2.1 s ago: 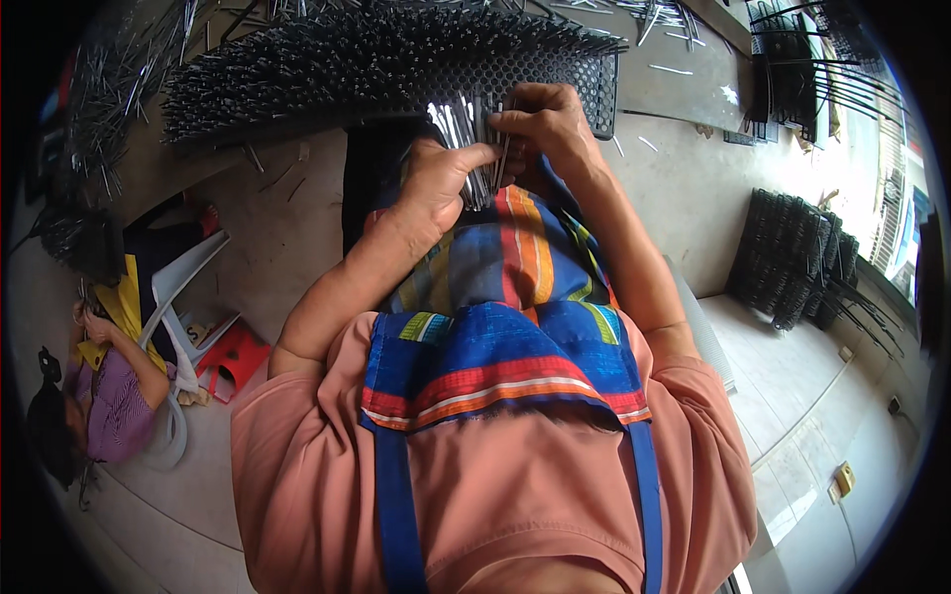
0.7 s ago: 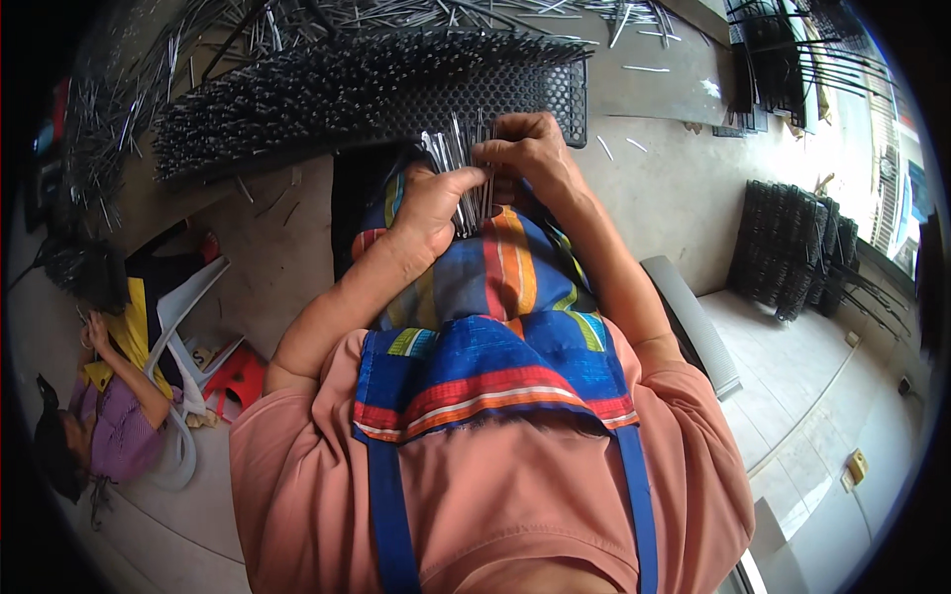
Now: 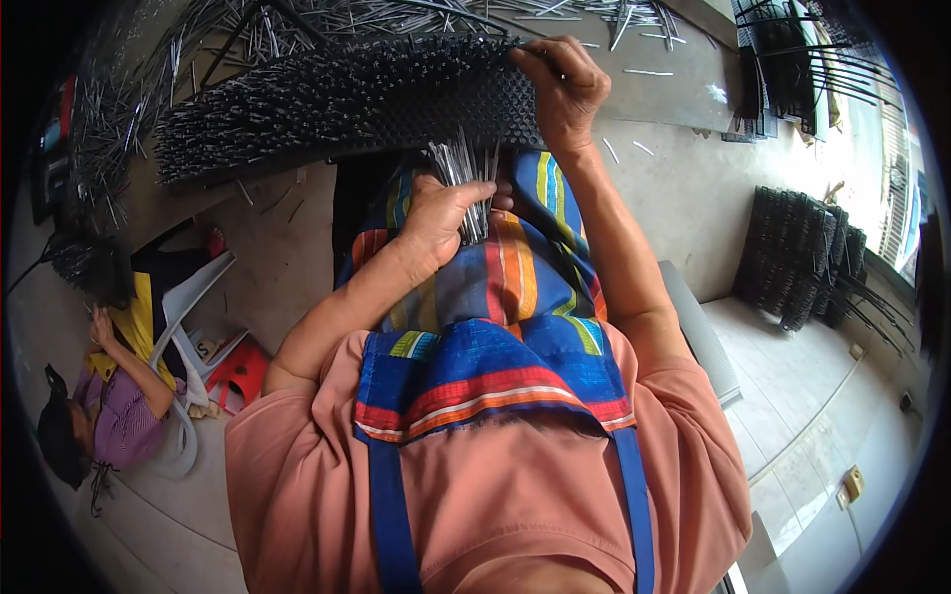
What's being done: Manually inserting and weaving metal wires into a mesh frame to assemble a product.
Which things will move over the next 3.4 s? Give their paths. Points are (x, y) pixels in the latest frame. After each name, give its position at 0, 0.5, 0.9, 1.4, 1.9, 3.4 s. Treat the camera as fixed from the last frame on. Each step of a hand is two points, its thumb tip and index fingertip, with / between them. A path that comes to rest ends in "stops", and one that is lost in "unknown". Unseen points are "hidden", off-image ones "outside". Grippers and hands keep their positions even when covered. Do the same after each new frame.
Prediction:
bundle of metal wires: (467, 174) (464, 164) (465, 153) (474, 145) (498, 144) (490, 156)
left hand: (492, 186)/(499, 172) (491, 175)/(493, 166) (493, 161)/(496, 152) (501, 159)/(506, 142) (525, 154)/(531, 145) (520, 169)/(523, 168)
right hand: (519, 56)/(529, 51) (508, 60)/(512, 50) (513, 62)/(517, 51) (520, 87)/(521, 82) (531, 120)/(541, 130) (564, 65)/(569, 58)

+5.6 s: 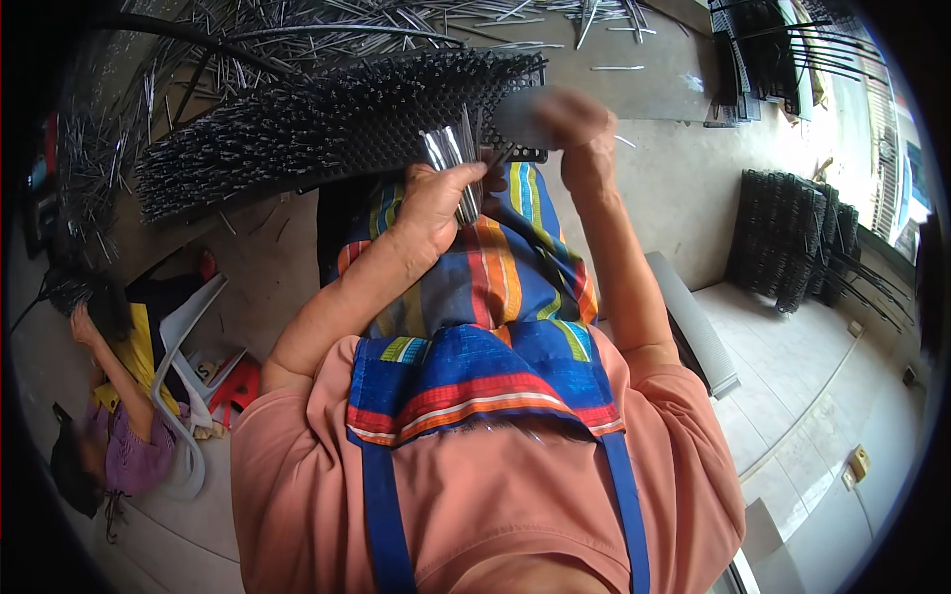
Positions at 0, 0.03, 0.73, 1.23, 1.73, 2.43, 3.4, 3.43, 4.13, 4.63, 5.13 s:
bundle of metal wires: (458, 157) (458, 157) (465, 159) (465, 159) (456, 191) (444, 171) (448, 160) (449, 160) (451, 150) (458, 150) (470, 205)
thin metal wire: hidden hidden hidden hidden hidden hidden hidden hidden hidden (484, 139) (538, 80)
left hand: (489, 169)/(493, 151) (486, 170)/(491, 153) (490, 170)/(495, 168) (495, 169)/(499, 152) (478, 204)/(483, 186) (468, 179)/(472, 176) (473, 167)/(479, 165) (472, 167)/(479, 164) (478, 157)/(486, 148) (489, 158)/(491, 144) (484, 216)/(496, 203)
right hand: (538, 104)/(537, 107) (556, 94)/(555, 95) (541, 69)/(541, 62) (515, 113)/(519, 109) (525, 70)/(530, 68) (495, 75)/(497, 68) (524, 70)/(529, 62) (523, 71)/(528, 62) (511, 79)/(517, 71) (504, 108)/(517, 112) (568, 70)/(565, 63)

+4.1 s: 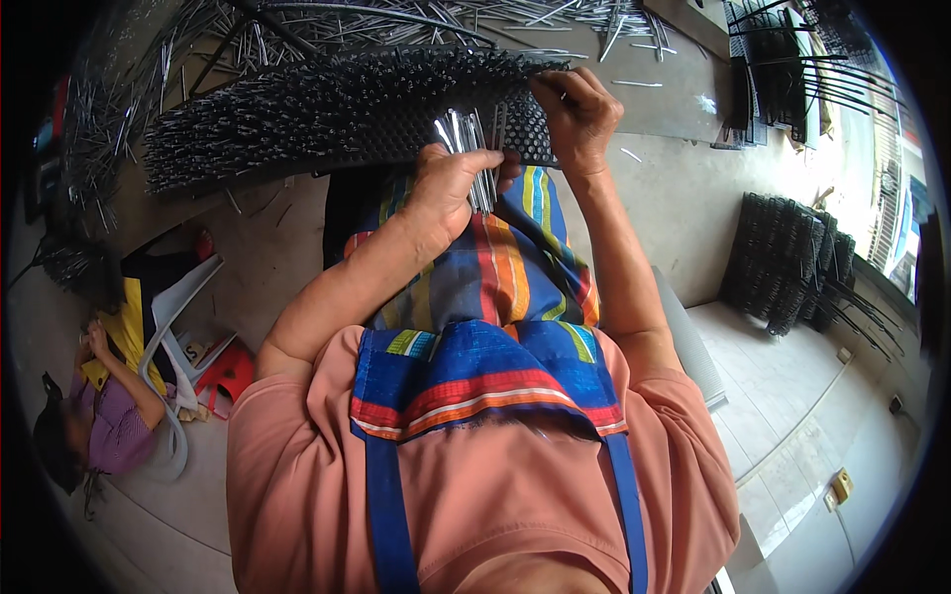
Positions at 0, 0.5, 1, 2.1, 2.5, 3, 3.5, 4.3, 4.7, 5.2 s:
bundle of metal wires: (474, 147) (481, 148) (487, 203) (491, 165) (499, 153) (508, 153) (504, 149) (487, 187) (479, 183) (450, 178)
thin metal wire: hidden (508, 140) (567, 88) hidden hidden hidden hidden hidden hidden hidden
thin metal wire: hidden hidden hidden hidden (527, 157) (583, 83) (567, 82) hidden hidden hidden
thin metal wire: hidden hidden hidden hidden hidden hidden hidden hidden (503, 205) (483, 186)
left hand: (500, 157)/(508, 149) (511, 159)/(514, 146) (500, 216)/(512, 204) (514, 180)/(518, 169) (528, 166)/(533, 150) (533, 163)/(537, 151) (532, 160)/(535, 148) (507, 203)/(515, 193) (507, 197)/(512, 179) (471, 188)/(477, 179)
right hand: (539, 84)/(545, 77) (530, 111)/(542, 117) (596, 81)/(594, 75) (568, 79)/(571, 73) (535, 121)/(539, 114) (609, 67)/(613, 67) (567, 103)/(576, 89) (571, 86)/(575, 80) (514, 169)/(516, 169) (507, 143)/(507, 142)

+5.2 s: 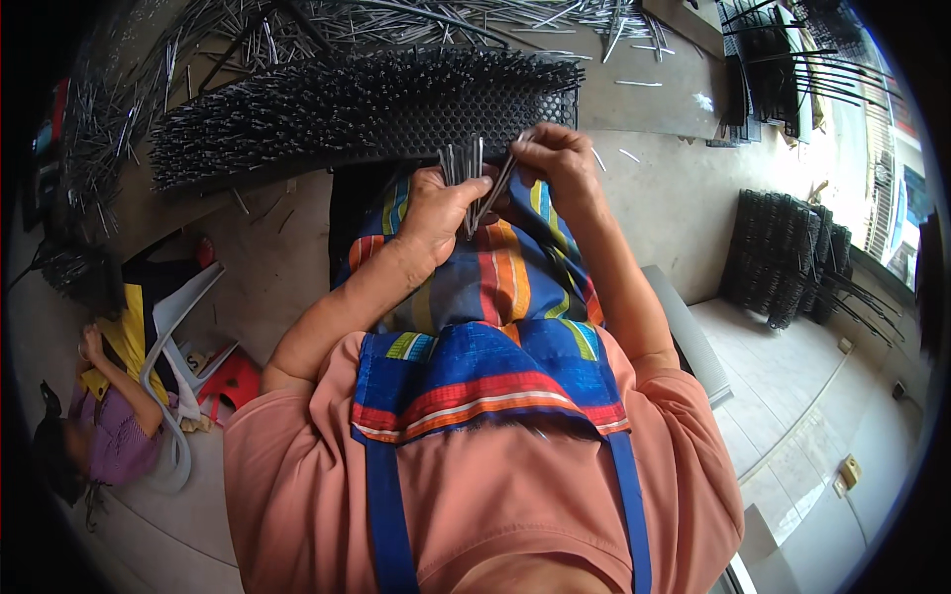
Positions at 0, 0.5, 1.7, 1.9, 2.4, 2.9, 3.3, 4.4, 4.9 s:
bundle of metal wires: (467, 174) (465, 177) (468, 158) (471, 158) (473, 158) (477, 154) (479, 149) (490, 156) (496, 157)
thin metal wire: (499, 181) (531, 71) hidden hidden hidden hidden hidden hidden hidden
thin metal wire: hidden hidden hidden (509, 159) (543, 71) hidden hidden hidden hidden
left hand: (488, 184)/(493, 174) (483, 188)/(490, 172) (495, 164)/(497, 145) (500, 164)/(505, 145) (495, 166)/(501, 151) (503, 161)/(505, 151) (503, 156)/(505, 145) (510, 164)/(514, 149) (516, 166)/(520, 154)
right hand: (522, 139)/(523, 138) (535, 80)/(540, 74) (507, 109)/(515, 111) (513, 124)/(519, 130) (545, 76)/(552, 71) (532, 80)/(535, 70) (522, 82)/(526, 69) (581, 86)/(580, 80) (585, 92)/(583, 84)

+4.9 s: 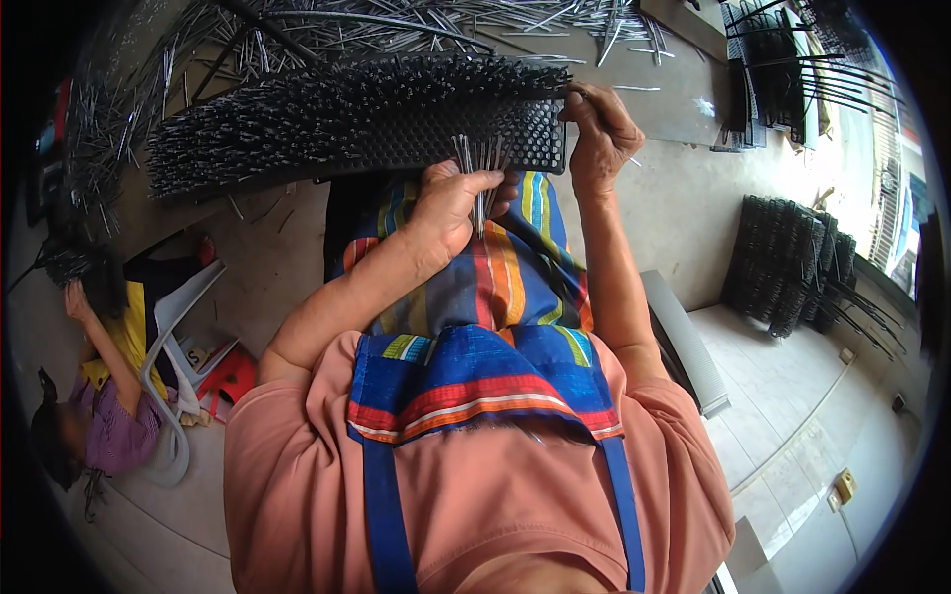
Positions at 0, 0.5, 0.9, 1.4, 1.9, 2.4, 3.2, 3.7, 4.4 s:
bundle of metal wires: (480, 166) (479, 166) (478, 157) (479, 197) (478, 174) (449, 170) (448, 177) (442, 172) (466, 175)
thin metal wire: hidden hidden hidden hidden hidden (499, 155) (476, 88) (478, 92) hidden
left hand: (500, 176)/(505, 164) (502, 173)/(506, 161) (502, 164)/(504, 150) (490, 202)/(503, 189) (493, 186)/(502, 170) (471, 174)/(478, 172) (463, 184)/(471, 171) (455, 181)/(464, 164) (478, 184)/(495, 176)
right hand: (571, 98)/(569, 90) (543, 100)/(544, 89) (528, 108)/(532, 106) (581, 90)/(587, 89) (554, 95)/(560, 89) (518, 123)/(518, 128) (481, 96)/(484, 86) (485, 97)/(489, 88) (489, 153)/(492, 156)

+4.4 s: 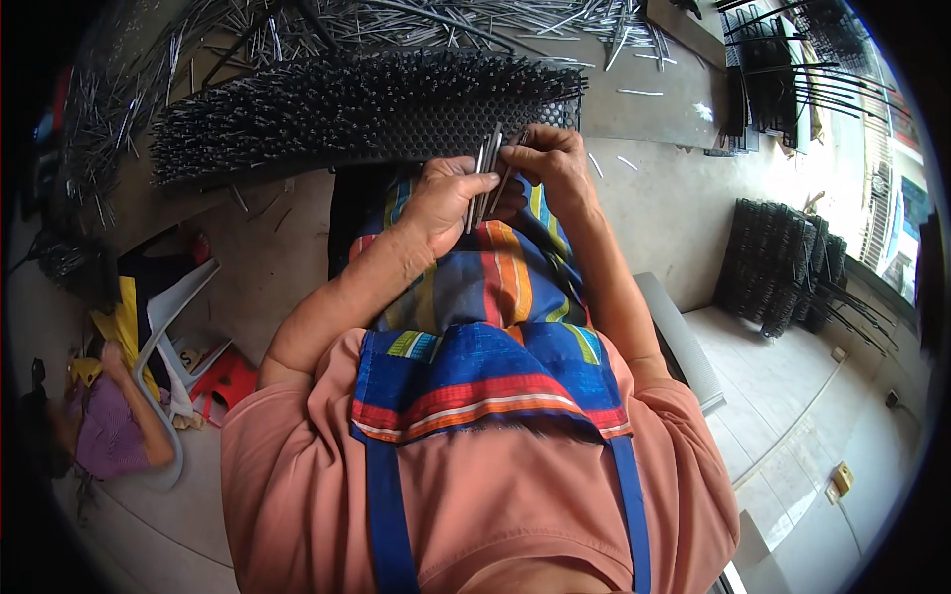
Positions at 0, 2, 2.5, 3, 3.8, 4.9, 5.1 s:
left hand: (495, 178)/(511, 171) (483, 175)/(495, 170) (494, 164)/(509, 165) (497, 168)/(510, 164) (534, 163)/(535, 148) (340, 93)/(350, 56) outside
right hand: (506, 148)/(509, 151) (515, 105)/(519, 100) (571, 93)/(577, 91) (542, 103)/(548, 95) (563, 130)/(562, 130) (575, 136)/(583, 112) (547, 164)/(553, 143)

